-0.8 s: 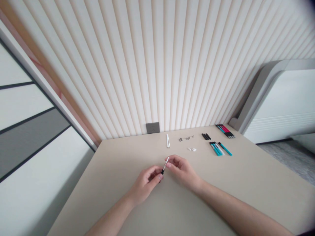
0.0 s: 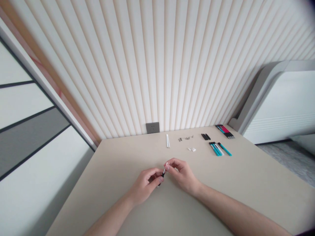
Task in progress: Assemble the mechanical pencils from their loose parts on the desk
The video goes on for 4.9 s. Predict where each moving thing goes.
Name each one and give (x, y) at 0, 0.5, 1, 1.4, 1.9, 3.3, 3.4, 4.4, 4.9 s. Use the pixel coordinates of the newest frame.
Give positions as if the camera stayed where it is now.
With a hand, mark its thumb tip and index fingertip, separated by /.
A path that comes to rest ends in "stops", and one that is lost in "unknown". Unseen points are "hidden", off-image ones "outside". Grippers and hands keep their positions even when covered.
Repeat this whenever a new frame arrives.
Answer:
black pencil grip section: (162, 176) (162, 174) (158, 171) (158, 171) (155, 170) (158, 169) (158, 170) (162, 168) (163, 166)
white lead tube: (165, 169) (163, 168) (156, 160) (155, 158) (153, 157) (154, 160) (152, 161) (151, 166) (151, 169)
metal cone tip: (192, 136) (192, 136) (192, 137) (192, 137) (188, 141) hidden hidden (168, 169) (168, 166)
left hand: (164, 178)/(165, 178) (162, 177)/(163, 176) (159, 170)/(158, 164) (156, 169)/(149, 151) (155, 166)/(150, 151) (157, 169)/(159, 165) (158, 170)/(160, 167) (156, 169)/(155, 162) (156, 168)/(156, 170)
right hand: (166, 166)/(165, 169) (172, 158)/(168, 155) (195, 140)/(190, 134) (195, 140)/(191, 137) (188, 144)/(185, 140) (165, 177)/(158, 173) (165, 177)/(159, 173) (169, 170)/(166, 171) (170, 167)/(167, 167)

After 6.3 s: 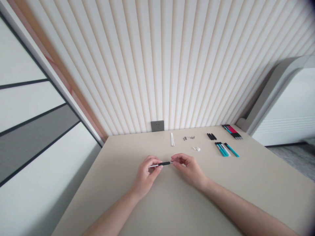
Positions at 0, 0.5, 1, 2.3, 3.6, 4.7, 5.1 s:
black pencil grip section: (165, 164) (166, 165) (166, 165) (166, 166) (164, 167) (161, 167) (162, 171)
white lead tube: (154, 166) (155, 166) (155, 167) (156, 167) (157, 156) (160, 155) (164, 158)
metal cone tip: (172, 163) (172, 164) (172, 164) hidden hidden (161, 172) (161, 178)
left hand: (161, 166)/(163, 165) (162, 167)/(164, 165) (162, 167)/(164, 165) (163, 168)/(165, 166) (163, 164)/(157, 153) (162, 165)/(162, 164) (165, 168)/(165, 167)
right hand: (173, 162)/(171, 160) (172, 163)/(171, 160) (172, 163)/(172, 167) (173, 163)/(173, 170) (168, 174)/(170, 180) (217, 144)/(217, 145) (213, 141)/(211, 139)

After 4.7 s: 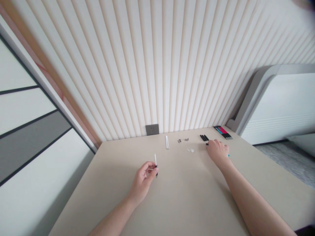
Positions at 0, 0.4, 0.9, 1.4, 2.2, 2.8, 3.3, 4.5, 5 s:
black pencil grip section: (157, 170) (158, 175) (158, 175) (159, 174) (153, 168) (149, 164) (150, 165) (150, 166) (152, 168)
white lead tube: (156, 159) (160, 161) (161, 161) (160, 162) (158, 162) (148, 159) (145, 156) (144, 155) (147, 157)
metal cone tip: (157, 176) (157, 182) (157, 182) (158, 181) hidden hidden (151, 169) (151, 170) (153, 171)
teal pencil barrel: hidden (208, 142) (188, 146) (174, 155) (163, 170) (161, 166) (160, 164) (159, 163) (162, 162)
small white plastic pencil part: (188, 150) (188, 150) (188, 150) (188, 150) (188, 150) (188, 150) (187, 151) hidden (172, 158)
left hand: (158, 169)/(158, 168) (161, 172)/(160, 171) (161, 172)/(161, 171) (161, 171)/(161, 172) (160, 169)/(159, 169) (152, 164)/(151, 163) (151, 162)/(149, 162) (151, 162)/(149, 162) (153, 164)/(152, 164)
right hand: (210, 145)/(210, 146) (206, 142)/(205, 141) (189, 140)/(186, 136) (176, 158)/(174, 148) (164, 175)/(159, 166) (191, 149)/(192, 150) (188, 150)/(187, 152) (169, 167)/(165, 166) (173, 159)/(172, 159)

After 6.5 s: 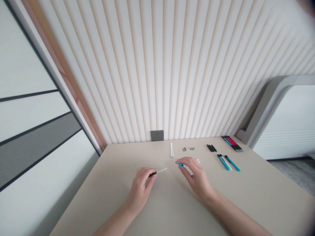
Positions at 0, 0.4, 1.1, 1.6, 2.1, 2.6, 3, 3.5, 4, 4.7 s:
black pencil grip section: (153, 174) (154, 176) (155, 177) (159, 184) (159, 185) (161, 180) (162, 183) (160, 182) (163, 179) (162, 179)
metal cone tip: hidden hidden hidden hidden (152, 187) (153, 180) hidden hidden hidden (156, 179)
teal pencil barrel: (180, 165) (175, 170) (175, 173) (168, 184) (168, 183) (169, 180) (169, 182) (169, 182) (171, 179) (170, 180)
left hand: (156, 176)/(158, 174) (157, 176)/(159, 175) (157, 178)/(160, 177) (161, 186)/(163, 178) (164, 187)/(161, 187) (160, 182)/(162, 177) (161, 182)/(160, 189) (160, 184)/(161, 183) (159, 179)/(159, 187) (160, 181)/(161, 181)
right hand: (183, 168)/(178, 164) (178, 173)/(171, 168) (177, 175)/(170, 171) (171, 186)/(164, 181) (171, 185)/(164, 181) (173, 183)/(166, 179) (173, 184)/(168, 183) (171, 185)/(168, 184) (173, 181)/(170, 180) (173, 182)/(170, 180)

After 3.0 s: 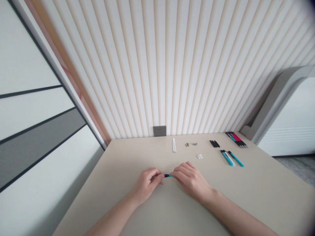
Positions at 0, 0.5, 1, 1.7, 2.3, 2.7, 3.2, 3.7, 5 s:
black pencil grip section: (165, 176) (163, 175) (165, 173) (165, 172) (165, 173) (165, 173) (166, 174) (164, 170) (158, 163)
metal cone tip: hidden hidden hidden (159, 172) hidden hidden hidden (157, 170) (152, 163)
teal pencil barrel: (171, 175) (171, 175) (173, 172) (173, 173) (173, 174) (173, 173) (173, 174) (174, 170) (172, 164)
left hand: (163, 175)/(163, 182) (163, 177)/(164, 176) (162, 172)/(161, 179) (163, 174)/(164, 174) (163, 174)/(163, 174) (163, 174)/(161, 177) (162, 174)/(161, 179) (161, 172)/(162, 172) (156, 166)/(158, 163)
right hand: (175, 177)/(171, 176) (174, 178)/(171, 177) (176, 175)/(172, 173) (175, 176)/(172, 174) (175, 177)/(172, 175) (175, 177)/(172, 175) (175, 176)/(172, 174) (176, 173)/(173, 170) (179, 167)/(174, 163)

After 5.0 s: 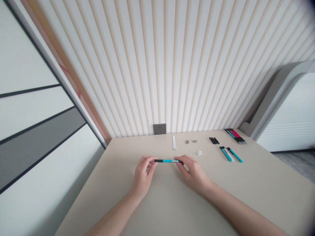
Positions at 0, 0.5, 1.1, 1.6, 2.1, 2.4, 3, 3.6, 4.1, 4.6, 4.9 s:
black pencil grip section: (158, 161) (160, 162) (158, 161) (159, 161) (159, 161) (158, 161) (159, 163) (160, 164) (161, 164) (164, 166) (171, 172)
metal cone tip: (153, 161) (153, 164) (152, 161) (152, 162) (153, 162) (152, 162) (153, 163) (154, 165) (154, 167) (158, 170) (169, 177)
teal pencil barrel: (172, 161) (173, 158) (172, 161) (172, 159) (173, 159) (172, 160) (172, 160) (173, 161) (173, 159) (176, 158) (179, 155)
left hand: (156, 163)/(158, 160) (158, 164)/(159, 163) (154, 163)/(157, 161) (155, 163)/(157, 161) (156, 164)/(157, 161) (156, 164)/(158, 162) (156, 165)/(158, 163) (157, 166)/(159, 165) (159, 166)/(160, 166) (162, 169)/(162, 170) (169, 178)/(170, 175)
right hand: (178, 164)/(174, 160) (185, 152)/(176, 156) (184, 157)/(176, 160) (184, 155)/(177, 156) (185, 154)/(177, 156) (185, 156)/(176, 158) (185, 156)/(176, 157) (185, 157)/(177, 158) (186, 155)/(177, 157) (173, 171)/(169, 165) (175, 166)/(173, 166)

